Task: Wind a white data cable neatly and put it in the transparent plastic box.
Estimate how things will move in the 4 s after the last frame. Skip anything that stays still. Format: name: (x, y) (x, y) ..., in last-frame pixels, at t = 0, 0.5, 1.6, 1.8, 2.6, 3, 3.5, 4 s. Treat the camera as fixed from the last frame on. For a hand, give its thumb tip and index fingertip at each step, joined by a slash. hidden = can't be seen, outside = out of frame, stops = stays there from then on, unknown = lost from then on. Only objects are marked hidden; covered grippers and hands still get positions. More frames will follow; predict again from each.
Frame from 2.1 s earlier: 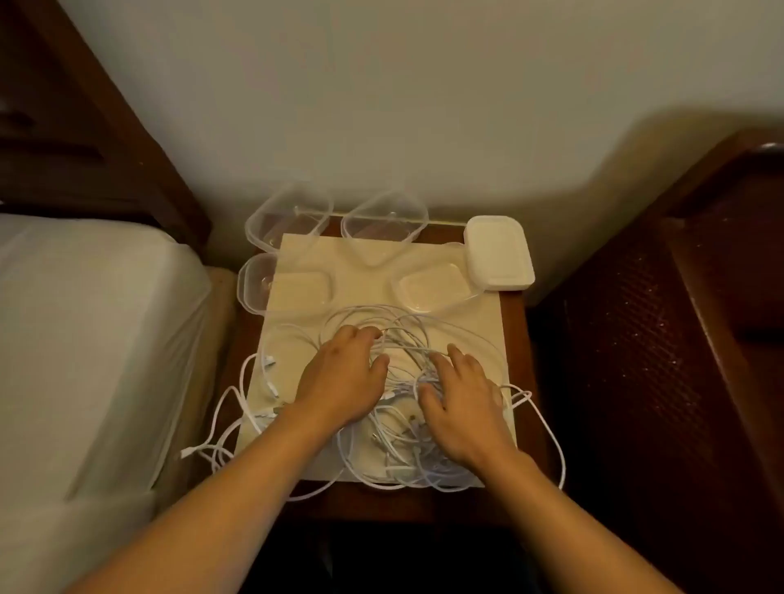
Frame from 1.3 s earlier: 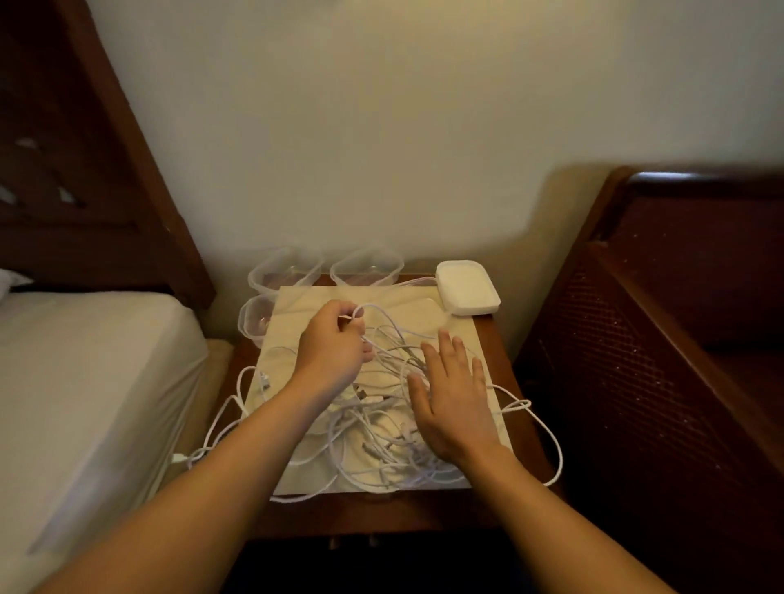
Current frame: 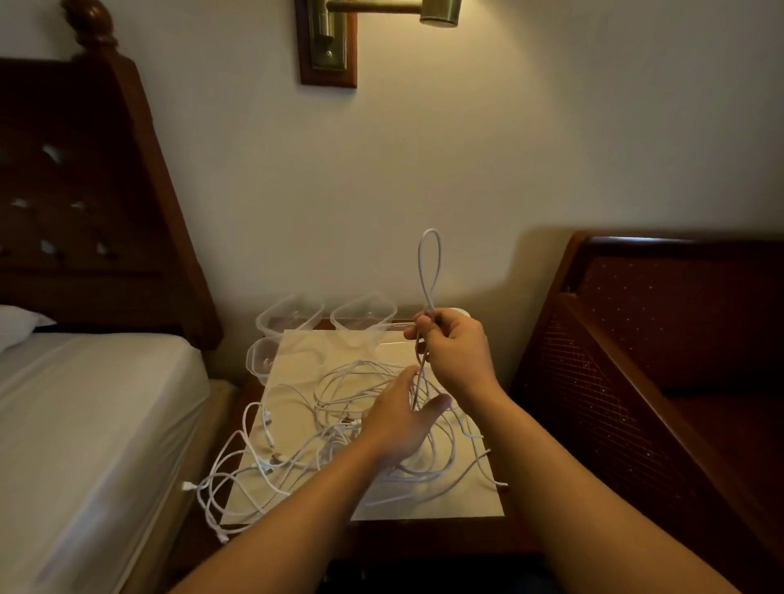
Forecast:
white data cable: (428, 312) (471, 287) (469, 258) (469, 279) (395, 466) outside outside outside
left hand: (452, 392)/(418, 360) (427, 429)/(386, 374) (441, 432)/(380, 372) (408, 388)/(364, 349) (367, 433)/(378, 405) (388, 568)/(405, 570) (393, 579)/(403, 561) outside
right hand: (423, 316)/(412, 326) (474, 278)/(460, 275) (472, 246)/(460, 240) (481, 266)/(468, 261) (434, 420)/(426, 437) (384, 546)/(407, 583) (406, 572)/outside (417, 562)/outside

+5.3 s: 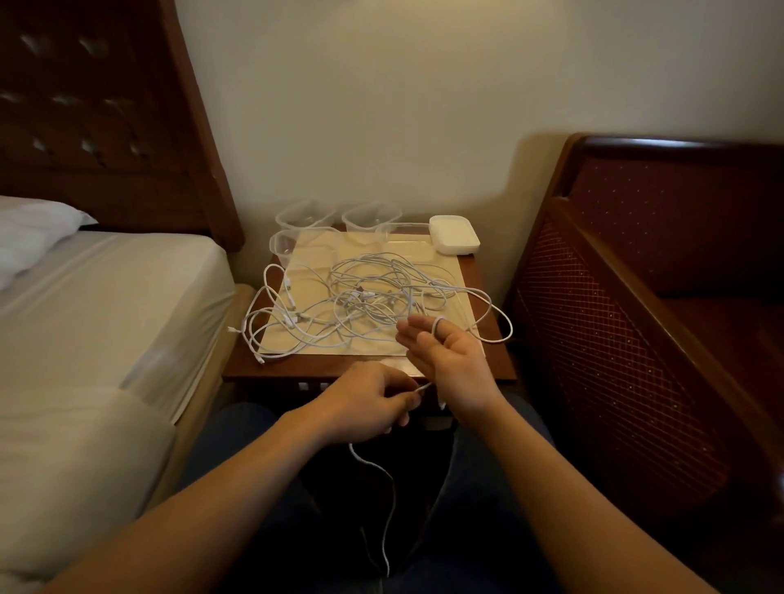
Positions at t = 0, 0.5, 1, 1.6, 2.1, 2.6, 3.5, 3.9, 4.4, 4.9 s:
white data cable: (419, 387) (398, 375) (417, 351) (407, 371) (427, 347) (406, 376) (416, 344) (402, 386) (396, 388) (387, 370)
left hand: (422, 389)/(422, 405) (402, 341)/(397, 346) (411, 353)/(423, 361) (396, 342)/(395, 342) (416, 372)/(426, 379) (391, 339)/(395, 337) (391, 355)/(410, 364) (396, 346)/(387, 371) (386, 338)/(386, 374) (375, 328)/(373, 356)
right hand: (420, 334)/(405, 319) (407, 340)/(394, 370) (434, 285)/(407, 291) (405, 338)/(391, 374) (432, 296)/(414, 299) (401, 338)/(387, 368) (410, 350)/(415, 365) (398, 364)/(381, 395) (395, 352)/(377, 376) (392, 337)/(374, 364)

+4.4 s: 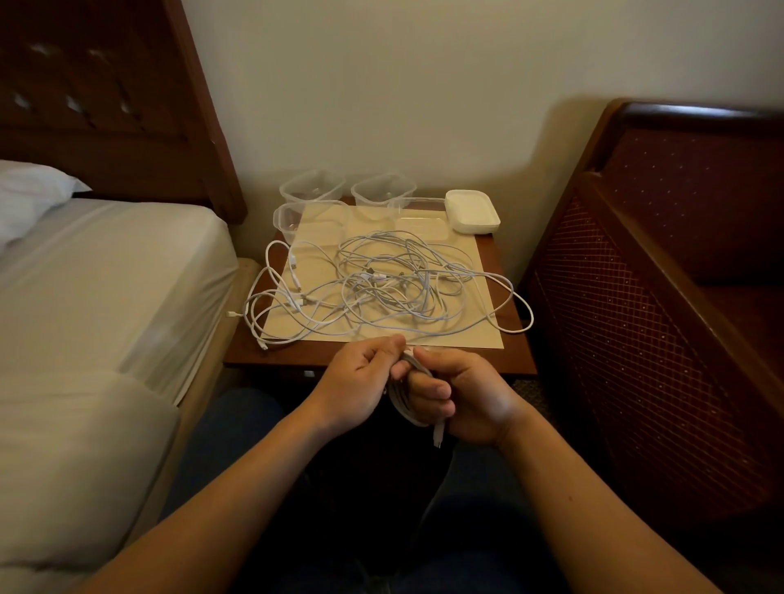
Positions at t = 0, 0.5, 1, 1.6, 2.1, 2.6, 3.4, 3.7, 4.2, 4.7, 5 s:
white data cable: (412, 389) (401, 367) (396, 362) (414, 365) (419, 359) (417, 358) (409, 339) (397, 330) (409, 360) (398, 356) (399, 358)
left hand: (402, 333)/(400, 371) (390, 321)/(386, 350) (382, 317)/(377, 347) (404, 322)/(408, 350) (406, 307)/(406, 342) (402, 308)/(406, 338) (395, 295)/(395, 320) (382, 290)/(382, 319) (372, 333)/(391, 331) (390, 337)/(400, 333) (392, 342)/(405, 337)
right hand: (412, 350)/(391, 377) (408, 331)/(388, 360) (405, 365)/(403, 357) (418, 365)/(423, 352) (417, 373)/(413, 356) (419, 369)/(410, 370) (417, 354)/(407, 357) (405, 321)/(394, 326) (421, 339)/(407, 349) stops

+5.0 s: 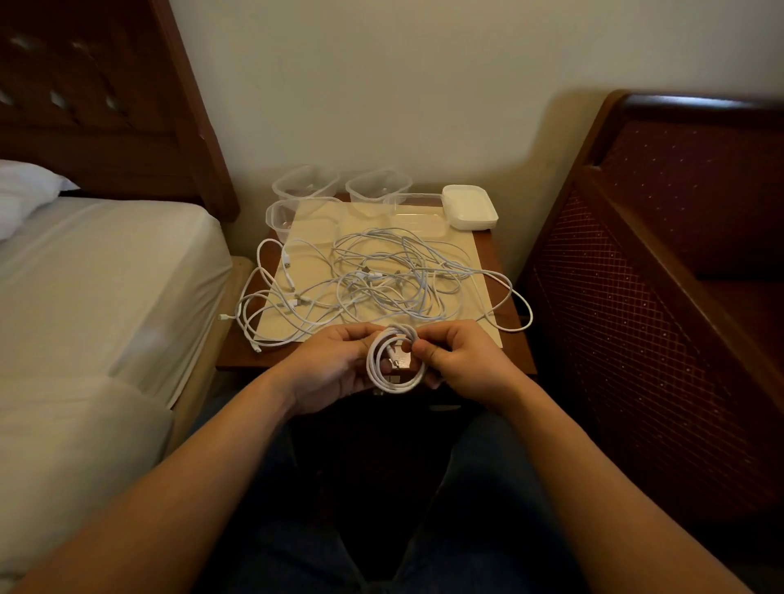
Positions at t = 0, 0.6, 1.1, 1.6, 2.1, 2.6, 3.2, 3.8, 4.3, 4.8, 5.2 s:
white data cable: (396, 360) (394, 367) (386, 361) (398, 365) (401, 368) (410, 372) (402, 362) (401, 370) (391, 365) (401, 374) (406, 348)
left hand: (388, 345)/(402, 339) (381, 347)/(390, 344) (389, 333)/(394, 336) (392, 347)/(394, 333) (369, 350)/(389, 337) (373, 354)/(387, 347) (377, 336)/(396, 345) (381, 346)/(407, 346) (362, 341)/(383, 346) (376, 350)/(394, 345) (377, 330)/(388, 325)
right hand: (413, 343)/(402, 353) (406, 349)/(394, 327) (402, 347)/(389, 330) (409, 344)/(406, 338) (404, 346)/(400, 336) (416, 350)/(403, 359) (408, 337)/(396, 338) (412, 348)/(401, 365) (405, 342)/(398, 360) (418, 354)/(395, 352) (423, 333)/(416, 339)

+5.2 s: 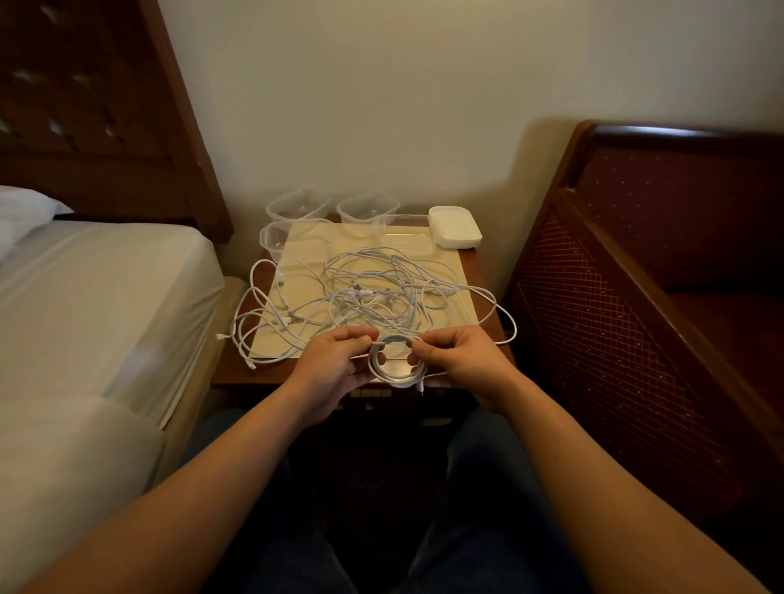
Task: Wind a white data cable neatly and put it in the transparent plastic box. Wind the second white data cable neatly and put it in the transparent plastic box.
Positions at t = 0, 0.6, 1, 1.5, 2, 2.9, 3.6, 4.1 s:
white data cable: (397, 360) (413, 263) (417, 222) (404, 225) (403, 238) stops
white data cable: hidden hidden hidden hidden hidden (438, 254) (439, 237) (418, 181)
left hand: (369, 344)/(379, 339) (368, 246)/(379, 243) (377, 235)/(369, 227) (395, 258)/(369, 240) (395, 260)/(369, 241) (398, 239)/(408, 232) (397, 232)/(401, 233) (379, 181)/(382, 188)
right hand: (413, 346)/(406, 352) (429, 248)/(423, 254) (430, 213)/(427, 215) (417, 215)/(411, 219) (416, 231)/(420, 228) (471, 245)/(461, 255) (481, 242)/(478, 263) (487, 200)/(479, 218)

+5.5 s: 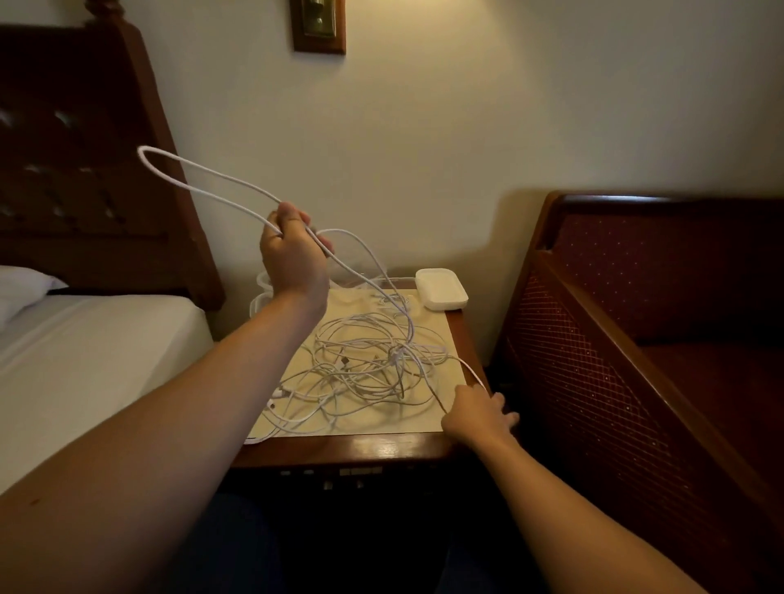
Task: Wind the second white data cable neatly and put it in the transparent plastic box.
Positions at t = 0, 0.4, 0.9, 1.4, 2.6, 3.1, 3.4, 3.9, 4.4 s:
white data cable: (321, 242) (340, 240) (351, 287) (372, 308) (388, 331) (407, 325) (412, 324) (400, 321) (384, 295)
left hand: (279, 209)/(306, 221) (321, 219)/(344, 232) (354, 271)/(354, 295) (387, 314)/(391, 289) (392, 352)/(401, 326) (402, 357)/(412, 298) (415, 352)/(420, 325) (399, 348)/(400, 351) (368, 294)/(386, 282)
right hand: (459, 418)/(455, 402) (406, 331)/(401, 323) (423, 297)/(419, 299) (434, 254)/(428, 244) (458, 317)/(450, 307) (455, 316)/(448, 312) (464, 313)/(460, 314) (485, 295)/(475, 294) (475, 300)/(465, 286)

